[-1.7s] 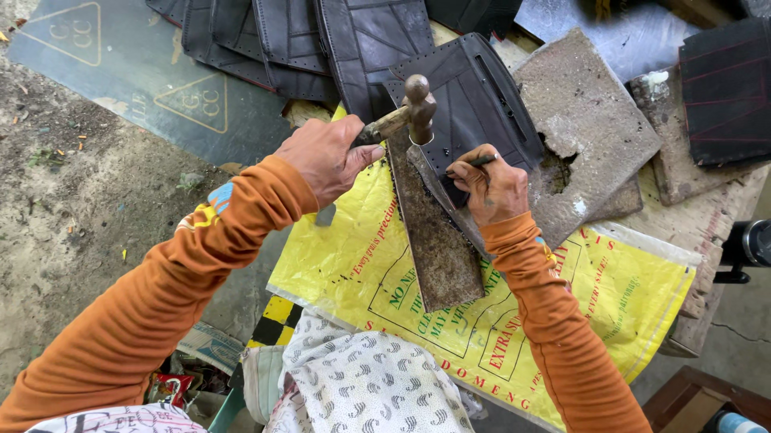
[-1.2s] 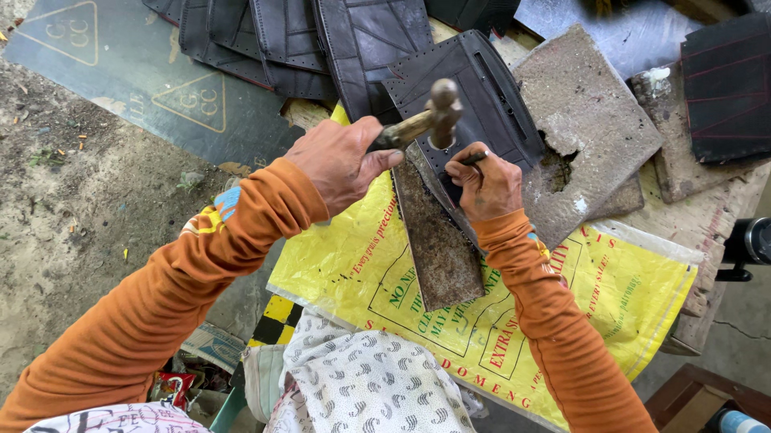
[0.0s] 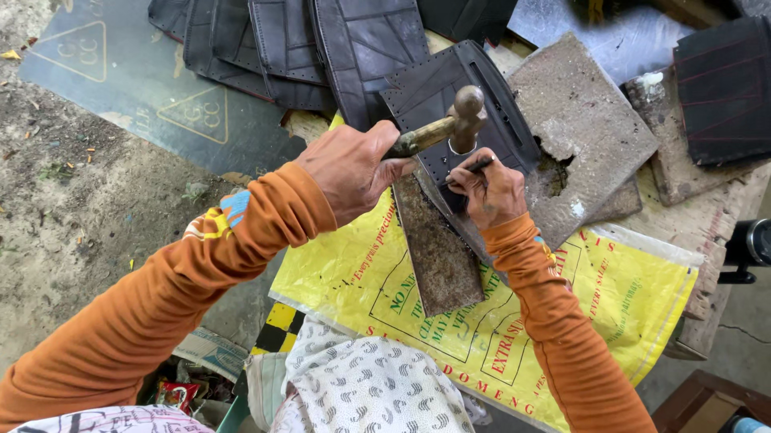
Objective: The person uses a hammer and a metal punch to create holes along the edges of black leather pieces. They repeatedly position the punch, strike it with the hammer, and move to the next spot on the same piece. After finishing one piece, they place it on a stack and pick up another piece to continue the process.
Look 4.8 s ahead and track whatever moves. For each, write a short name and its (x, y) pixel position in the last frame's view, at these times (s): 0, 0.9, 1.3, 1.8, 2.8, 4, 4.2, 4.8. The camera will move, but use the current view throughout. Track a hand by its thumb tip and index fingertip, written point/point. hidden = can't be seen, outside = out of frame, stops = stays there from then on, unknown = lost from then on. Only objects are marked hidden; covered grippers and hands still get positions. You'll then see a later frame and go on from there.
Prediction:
ball-peen hammer with wooden handle: (416, 140) (458, 130) (477, 75) (391, 151) (391, 171) (382, 137) (395, 137) (451, 136)
thin metal hole punch: (471, 167) (462, 169) (462, 166) (492, 169) (471, 173) (469, 168) (463, 170) (459, 169)
left hand: (412, 165)/(383, 151) (450, 164)/(417, 151) (466, 137)/(441, 122) (395, 173)/(372, 168) (386, 190)/(367, 179) (389, 161)/(358, 156) (399, 159)/(370, 157) (439, 175)/(407, 161)
right hand: (459, 165)/(465, 172) (446, 169)/(456, 172) (448, 166)/(456, 170) (487, 156)/(487, 163) (462, 167)/(461, 172) (452, 166)/(459, 173) (446, 167)/(453, 173) (445, 168)/(451, 168)

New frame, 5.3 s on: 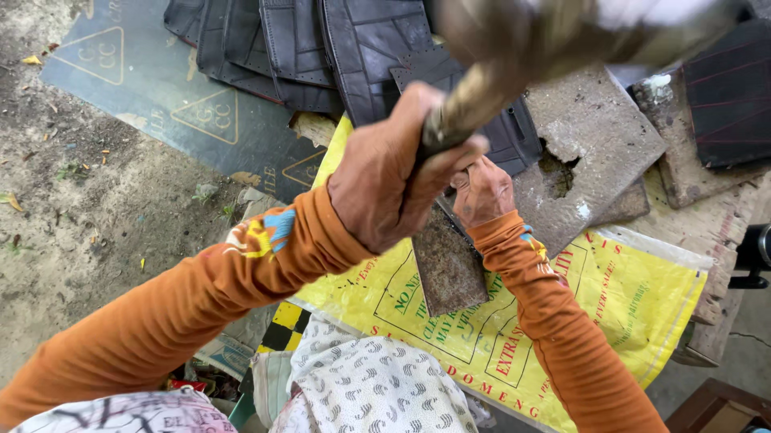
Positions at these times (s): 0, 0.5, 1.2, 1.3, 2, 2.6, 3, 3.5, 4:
ball-peen hammer with wooden handle: (464, 108) (411, 151) (423, 152) (449, 143) (491, 69) (336, 164) (279, 188) stops
thin metal hole punch: (468, 165) (472, 165) (467, 167) (464, 164) (466, 162) (494, 165) (556, 156) (626, 221) (637, 237)
black leather panel with zipper: (506, 132) (506, 132) (506, 132) (506, 132) (506, 132) (506, 132) (467, 107) (520, 149) (549, 152)
left hand: (471, 158)/(443, 133) (405, 177)/(382, 165) (420, 177)/(398, 161) (437, 173)/(413, 161) (476, 124)/(447, 107) (328, 177)/(328, 156) (414, 135)/(403, 120) (458, 107)/(460, 70) (457, 145)/(458, 125)
right hand: (456, 167)/(455, 161) (461, 163)/(468, 163) (458, 164)/(462, 169) (453, 163)/(457, 167) (454, 164)/(461, 168) (492, 153)/(487, 163) (562, 139)/(554, 144) (622, 210)/(617, 213) (642, 228)/(633, 230)

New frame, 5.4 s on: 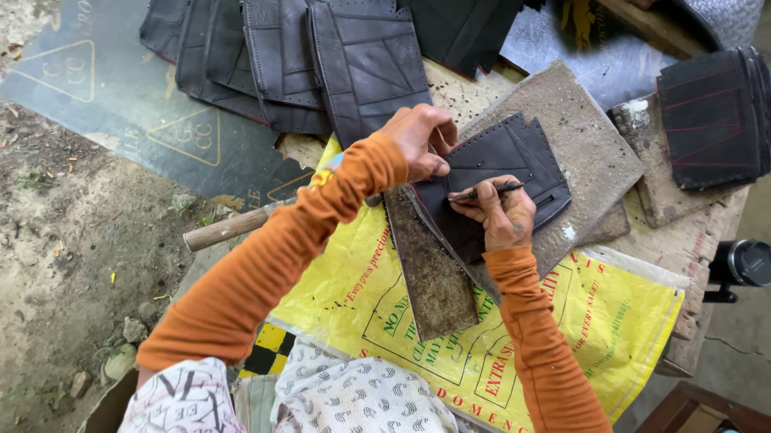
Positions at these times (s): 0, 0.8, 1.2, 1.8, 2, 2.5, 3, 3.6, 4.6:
ball-peen hammer with wooden handle: (259, 218) (259, 218) (259, 218) (323, 196) (330, 191) (426, 177) (426, 178) (398, 165) (406, 169)
thin metal hole punch: (489, 190) (465, 190) (453, 182) (451, 183) (449, 184) (446, 182) (450, 181) (454, 180) (458, 186)
left hand: (440, 170)/(445, 149) (429, 162)/(442, 151) (427, 143)/(425, 118) (334, 212)/(318, 186) (340, 206)/(323, 186) (427, 190)/(407, 169) (431, 192)/(405, 178) (399, 186)/(369, 172) (409, 187)/(382, 176)
right hand: (488, 184)/(485, 189) (454, 188)/(455, 187) (445, 178)/(445, 182) (439, 178)/(442, 184) (436, 175)/(442, 185) (431, 177)/(442, 184) (427, 178)/(427, 168) (446, 176)/(450, 182) (448, 185)/(453, 190)

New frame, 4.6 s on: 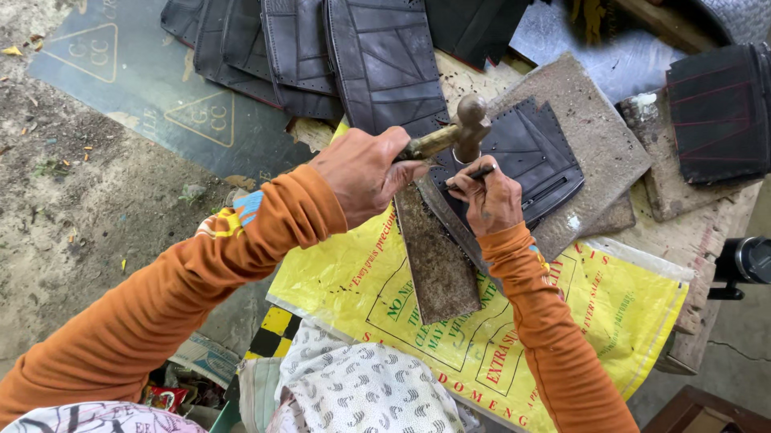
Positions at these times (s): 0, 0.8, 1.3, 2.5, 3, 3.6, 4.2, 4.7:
ball-peen hammer with wooden handle: (424, 146) (499, 128) (427, 148) (451, 173) (439, 150) (446, 187) (553, 80) (425, 122)
thin metal hole punch: (471, 174) (473, 180) (475, 184) (468, 189) (482, 186) hidden hidden (520, 187)
left hand: (424, 168)/(397, 158) (517, 156)/(483, 125) (424, 170)/(404, 154) (442, 189)/(417, 175) (433, 174)/(412, 158) (434, 205)/(411, 193) (519, 151)/(494, 130) (432, 151)/(402, 145)
right hand: (461, 173)/(466, 178) (456, 179)/(457, 183) (465, 179)/(471, 186) (455, 186)/(460, 185) (469, 183)/(474, 190) (473, 186)/(470, 178) (470, 189)/(470, 187) (519, 176)/(515, 183)

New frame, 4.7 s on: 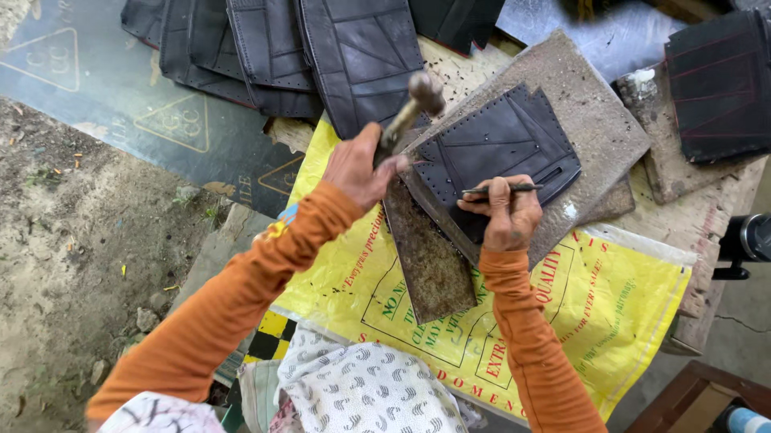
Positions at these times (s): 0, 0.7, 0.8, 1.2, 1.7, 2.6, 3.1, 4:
ball-peen hammer with wooden handle: (395, 130) (403, 97) (402, 96) (393, 91) (381, 114) (435, 126) (390, 145) (418, 127)
thin metal hole punch: (501, 188) (471, 177) (457, 178) (449, 169) (442, 169) (436, 171) (445, 171) (433, 177)
black leather panel with zipper: (494, 152) (463, 131) (463, 128) (445, 151) stops
left hand: (408, 156)/(377, 152) (411, 141)/(393, 115) (411, 141)/(392, 117) (401, 110)/(370, 110) (381, 122)/(355, 130) (438, 151)/(415, 135) (388, 167)/(354, 154) (426, 153)/(390, 137)
right hand: (500, 177)/(496, 184) (460, 172)/(459, 172) (448, 173)/(449, 175) (439, 165)/(438, 174) (429, 164)/(433, 173) (420, 167)/(428, 175) (435, 169)/(440, 176) (418, 177)/(431, 182)

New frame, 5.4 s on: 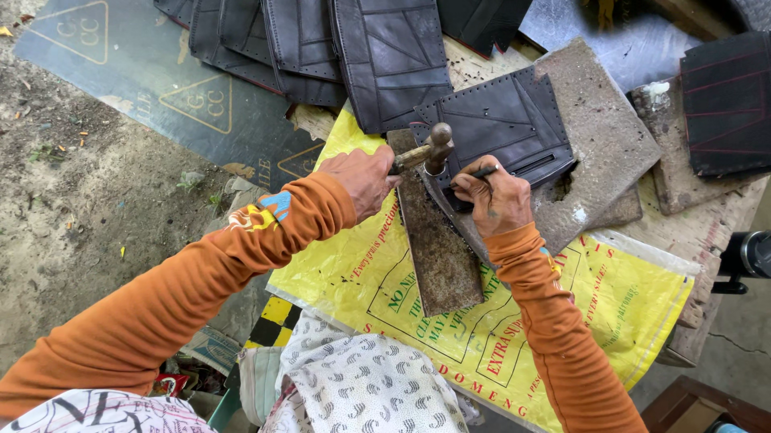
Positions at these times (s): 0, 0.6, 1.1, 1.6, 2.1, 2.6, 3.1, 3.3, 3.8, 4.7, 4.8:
ball-peen hammer with wooden handle: (406, 160) (449, 127) (479, 127) (409, 166) (411, 161) (412, 162) (468, 130) (463, 156) (436, 156) (430, 71) (431, 72)
black leather panel with zipper: (496, 130) (496, 130) (496, 130) (496, 130) (496, 130) (496, 130) (496, 130) (496, 130) (496, 130) (503, 97) (503, 99)
left hand: (397, 181)/(377, 167) (443, 162)/(420, 153) (495, 168)/(476, 141) (399, 188)/(381, 174) (403, 185)/(383, 171) (402, 185)/(382, 171) (456, 169)/(431, 153) (466, 174)/(434, 156) (429, 184)/(403, 167) (456, 123)/(428, 86) (456, 123)/(428, 87)
right hand: (462, 172)/(464, 178) (452, 169)/(460, 177) (460, 176)/(458, 167) (482, 166)/(476, 174) (469, 175)/(471, 181) (460, 180)/(466, 184) (457, 180)/(465, 182) (455, 183)/(465, 182) (460, 180)/(467, 180) (474, 173)/(478, 176) (475, 172)/(477, 176)

